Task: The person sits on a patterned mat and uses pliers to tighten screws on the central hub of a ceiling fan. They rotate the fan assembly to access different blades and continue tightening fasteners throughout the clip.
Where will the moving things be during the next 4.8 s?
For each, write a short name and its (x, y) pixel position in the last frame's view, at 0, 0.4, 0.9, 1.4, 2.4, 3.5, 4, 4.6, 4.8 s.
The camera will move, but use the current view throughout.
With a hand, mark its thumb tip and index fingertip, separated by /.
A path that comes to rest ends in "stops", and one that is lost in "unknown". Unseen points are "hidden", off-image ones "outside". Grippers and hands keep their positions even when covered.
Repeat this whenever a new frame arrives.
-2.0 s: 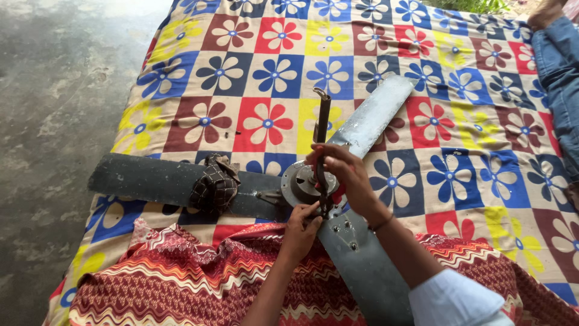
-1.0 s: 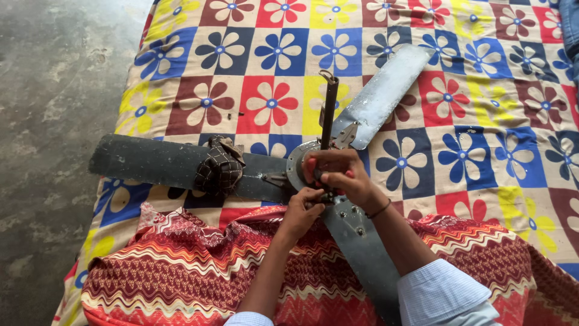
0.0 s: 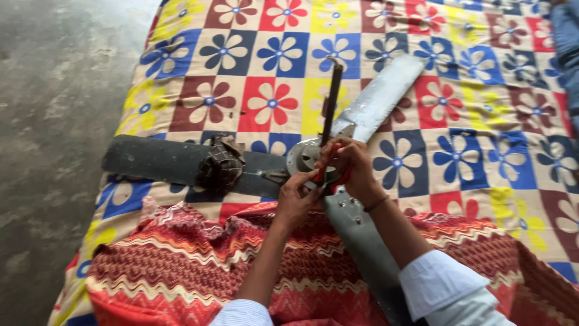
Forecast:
red-handled pliers: (329, 172) (324, 164) (338, 159) (338, 160) (333, 167) (332, 164) (334, 160) (348, 156) (347, 156)
left hand: (320, 189)/(316, 172) (320, 171)/(322, 160) (337, 161)/(338, 153) (336, 162)/(338, 158) (330, 163)/(328, 132) (314, 136)/(327, 123) (310, 147)/(317, 128) (347, 206)/(348, 208) (349, 207)/(349, 209)
right hand: (343, 147)/(329, 150) (346, 128)/(322, 128) (356, 131)/(341, 118) (344, 132)/(331, 113) (335, 142)/(313, 151) (339, 129)/(325, 129) (338, 118)/(319, 129) (363, 116)/(352, 127) (361, 119)/(349, 131)

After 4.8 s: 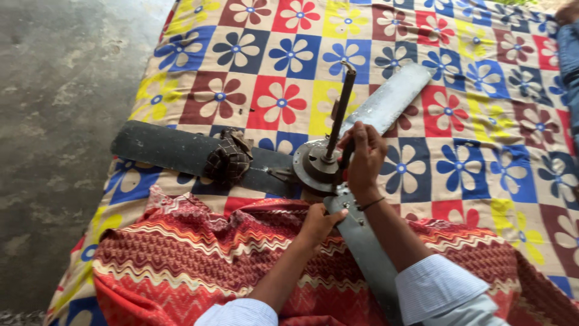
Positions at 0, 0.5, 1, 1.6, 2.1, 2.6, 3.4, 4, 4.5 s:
red-handled pliers: (345, 159) (380, 165) (355, 151) (355, 150) (355, 148) (342, 156) (388, 192) (413, 212) (413, 212)
left hand: (345, 210)/(344, 213) (341, 202)/(341, 201) (337, 203)/(328, 197) (340, 203)/(329, 197) (342, 204)/(330, 192) (343, 205)/(331, 195) (335, 186)/(329, 179) (330, 187)/(327, 185) (333, 186)/(331, 184)
right hand: (360, 123)/(348, 134) (419, 121)/(407, 131) (358, 129)/(356, 119) (368, 127)/(360, 114) (371, 125)/(362, 112) (363, 127)/(337, 128) (363, 182)/(376, 164) (341, 183)/(345, 184) (346, 181)/(354, 177)

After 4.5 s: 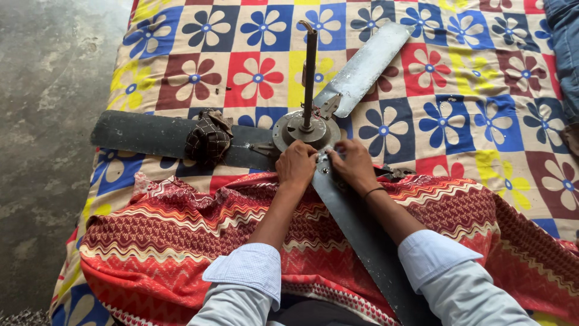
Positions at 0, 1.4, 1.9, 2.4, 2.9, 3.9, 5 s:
grey ceiling fan: (306, 134) (307, 133) (310, 131) (313, 134) (310, 137) (325, 128) (325, 129)
left hand: (317, 155)/(315, 153) (327, 167)/(320, 165) (326, 164)/(317, 166) (319, 166)/(325, 167) (314, 170)/(321, 168) (325, 154)/(341, 157) (325, 165)/(332, 172)
right hand: (330, 151)/(338, 146) (317, 155)/(326, 152) (324, 148)/(325, 147) (343, 144)/(346, 143) (341, 156)/(342, 159) (357, 149)/(355, 154) (343, 144)/(348, 146)

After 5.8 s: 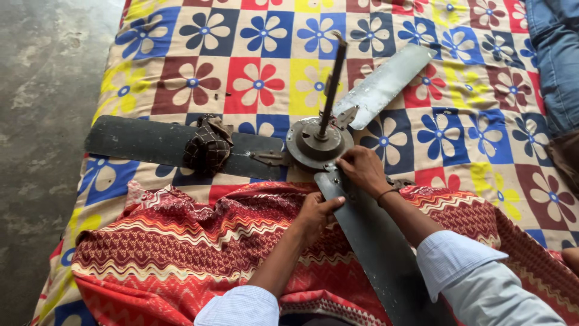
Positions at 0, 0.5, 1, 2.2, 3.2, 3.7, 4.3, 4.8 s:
left hand: (342, 199)/(342, 197) (341, 200)/(344, 199) (340, 190)/(337, 188) (320, 172)/(332, 169) (323, 176)/(335, 172) (320, 173)/(333, 169) stops
right hand: (338, 161)/(343, 160) (336, 163)/(341, 161) (339, 161)/(342, 160) (345, 157)/(339, 155) (354, 160)/(355, 177) (341, 157)/(349, 160) (342, 158)/(344, 156) (340, 159)/(348, 159)

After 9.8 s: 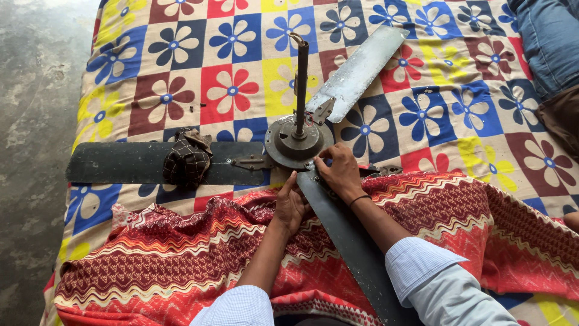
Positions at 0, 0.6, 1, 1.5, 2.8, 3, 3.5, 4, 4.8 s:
left hand: (293, 172)/(309, 171) (294, 173)/(309, 172) (295, 171)/(310, 170) (299, 171)/(315, 169) (300, 168)/(314, 167) (294, 167)/(303, 166) (299, 170)/(308, 170) (292, 168)/(306, 167) (342, 192)/(338, 183)
right hand: (315, 159)/(323, 160) (317, 160)/(319, 156) (320, 159)/(318, 155) (322, 157)/(323, 154) (327, 155)/(323, 148) (326, 156)/(320, 148) (324, 149)/(320, 145) (315, 146)/(321, 147) (312, 158)/(315, 157)

